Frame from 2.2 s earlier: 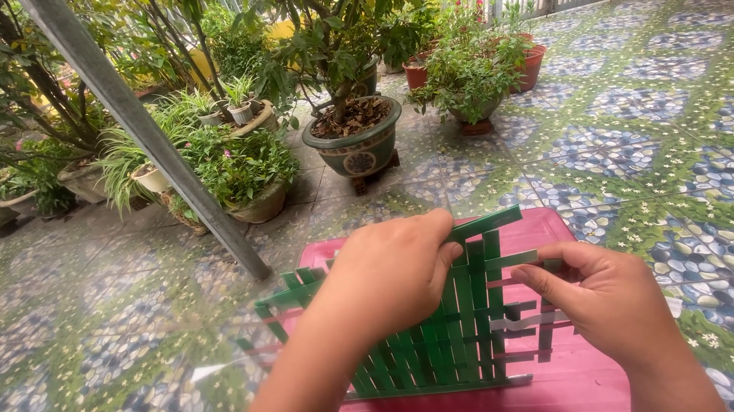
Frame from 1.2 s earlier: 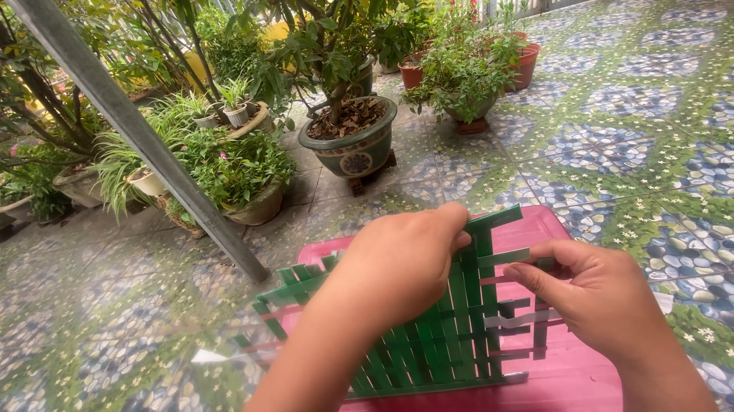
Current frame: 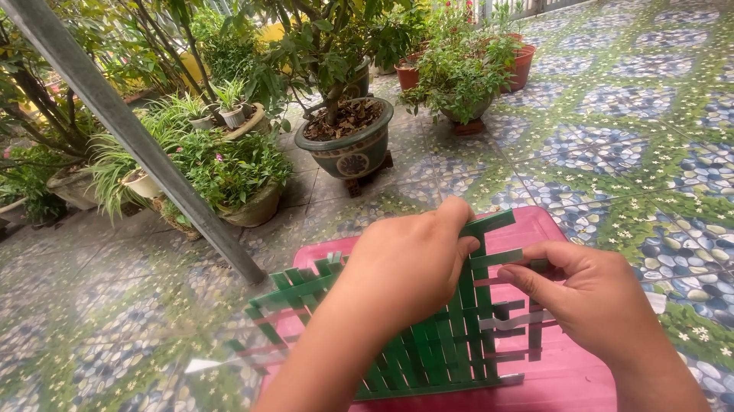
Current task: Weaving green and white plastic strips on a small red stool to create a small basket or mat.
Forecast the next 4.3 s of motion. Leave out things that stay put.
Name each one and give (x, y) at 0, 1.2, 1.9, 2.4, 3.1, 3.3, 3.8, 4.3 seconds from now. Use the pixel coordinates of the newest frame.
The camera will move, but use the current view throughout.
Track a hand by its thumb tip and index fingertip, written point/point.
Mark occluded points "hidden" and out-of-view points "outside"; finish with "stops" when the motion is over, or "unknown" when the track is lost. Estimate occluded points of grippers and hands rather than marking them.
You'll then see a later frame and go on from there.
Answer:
woven green mat with white handle strips: (413, 331) (414, 331) (414, 332) (416, 333) (423, 347) (411, 319) (394, 325) (382, 331)
left hand: (469, 244)/(448, 239) (474, 239)/(457, 237) (481, 236)/(455, 241) (481, 235)/(455, 243) (494, 263)/(489, 225) (345, 248)/(321, 209) (275, 295)/(286, 279) (273, 292)/(286, 291)
right hand: (506, 271)/(509, 273) (502, 272)/(509, 280) (502, 273)/(516, 285) (503, 275)/(509, 282) (504, 271)/(512, 286) (515, 273)/(518, 280) (527, 267)/(530, 262) (534, 245)/(532, 218)

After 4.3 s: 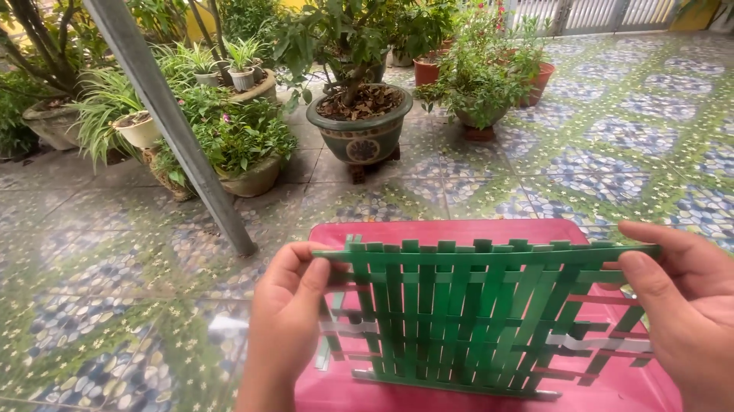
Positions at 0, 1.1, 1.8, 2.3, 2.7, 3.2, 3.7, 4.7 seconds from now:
woven green mat with white handle strips: (447, 323) (457, 319) (460, 319) (462, 316) (458, 316) (465, 279) (466, 280) (449, 330)
left hand: (326, 264)/(339, 265) (320, 255)/(333, 248) (321, 254)/(331, 248) (328, 259)/(331, 240) (341, 282)/(331, 246) (347, 275)/(339, 254) (349, 284)/(351, 272) (325, 321)/(332, 296)
right hand: (629, 254)/(624, 226) (627, 252)/(629, 232) (630, 250)/(630, 234) (629, 261)/(628, 227) (598, 290)/(627, 212) (603, 277)/(638, 227) (588, 283)/(612, 254) (585, 402)/(557, 365)

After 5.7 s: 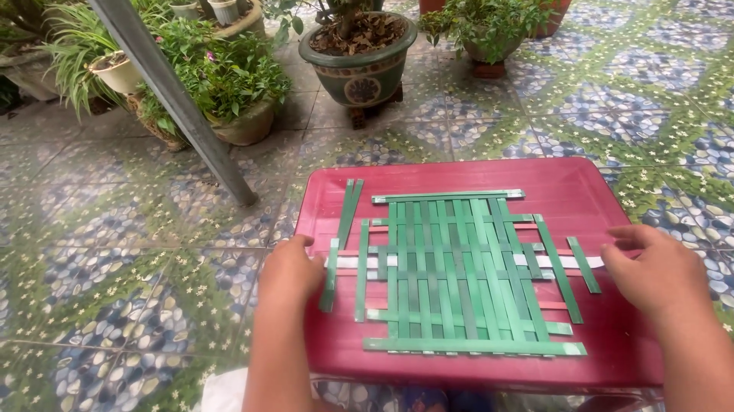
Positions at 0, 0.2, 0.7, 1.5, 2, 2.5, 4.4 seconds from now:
left hand: (317, 256)/(310, 243) (334, 251)/(337, 252) (346, 274)/(346, 287) (340, 281)/(351, 289) (298, 254)/(290, 243) (354, 267)/(341, 271) unknown
right hand: (609, 250)/(608, 238) (587, 252)/(584, 250) (552, 271)/(550, 279) (536, 272)/(539, 278) (621, 266)/(619, 267) (541, 272)/(541, 279) (423, 198)/(426, 190)

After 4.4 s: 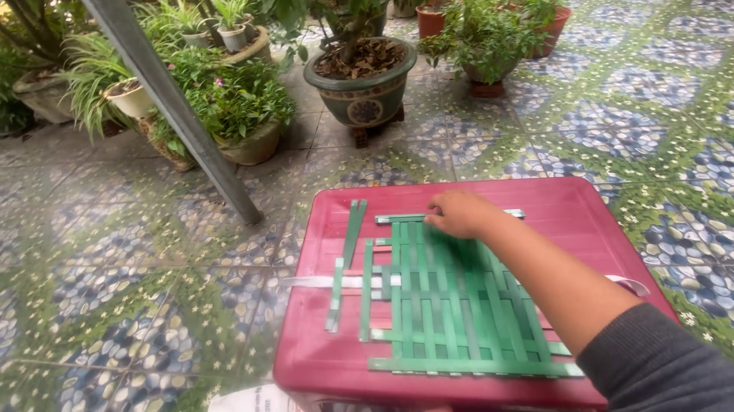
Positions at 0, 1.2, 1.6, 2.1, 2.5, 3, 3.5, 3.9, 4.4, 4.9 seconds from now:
woven green mat with white handle strips: (459, 292) (453, 330) (441, 295) (464, 140) (496, 272) (478, 291) (492, 296) (485, 297) (487, 296) (476, 303)
right hand: (428, 219)/(430, 211) (548, 192)/(527, 200) (646, 270)/(625, 263) (680, 264)/(656, 254) outside/(724, 263) (679, 267)/(660, 259) (678, 280)/(677, 284) (658, 273)/(681, 303) (671, 245)/(653, 244) (640, 227)/(619, 224)

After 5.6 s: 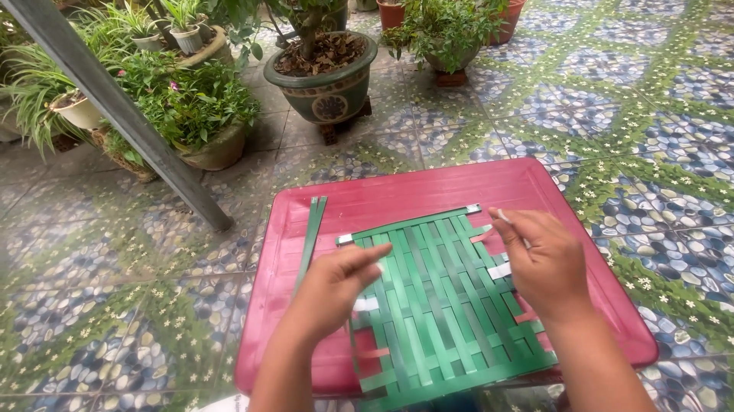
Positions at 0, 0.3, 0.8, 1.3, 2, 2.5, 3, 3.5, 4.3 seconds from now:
woven green mat with white handle strips: (438, 300) (453, 315) (457, 322) (453, 320) (451, 320) (455, 319) (457, 315) (446, 306) (451, 378)
left hand: (377, 272)/(387, 240) (415, 275)/(412, 262) (434, 267)/(428, 266) (434, 266)/(426, 268) (433, 260)/(426, 265) (435, 260)/(429, 263) (438, 256)/(434, 262) (429, 233)/(425, 236) (375, 161)/(364, 199)
right hand: (495, 225)/(491, 216) (468, 238)/(464, 232) (450, 255)/(443, 254) (452, 254)/(442, 252) (461, 249)/(444, 253) (460, 247)/(451, 260) (490, 241)/(476, 224) (622, 214)/(611, 195) outside

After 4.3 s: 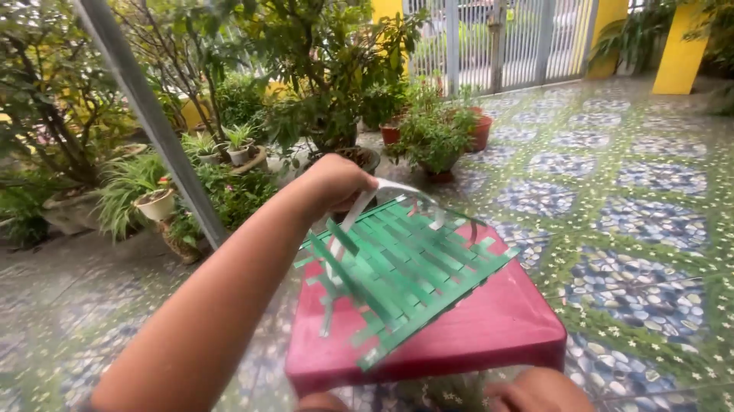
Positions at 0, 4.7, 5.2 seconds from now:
woven green mat with white handle strips: (401, 265) (369, 287) (374, 317)
left hand: (371, 188)/(368, 198) (342, 173)/(333, 169) (344, 214)/(342, 203)

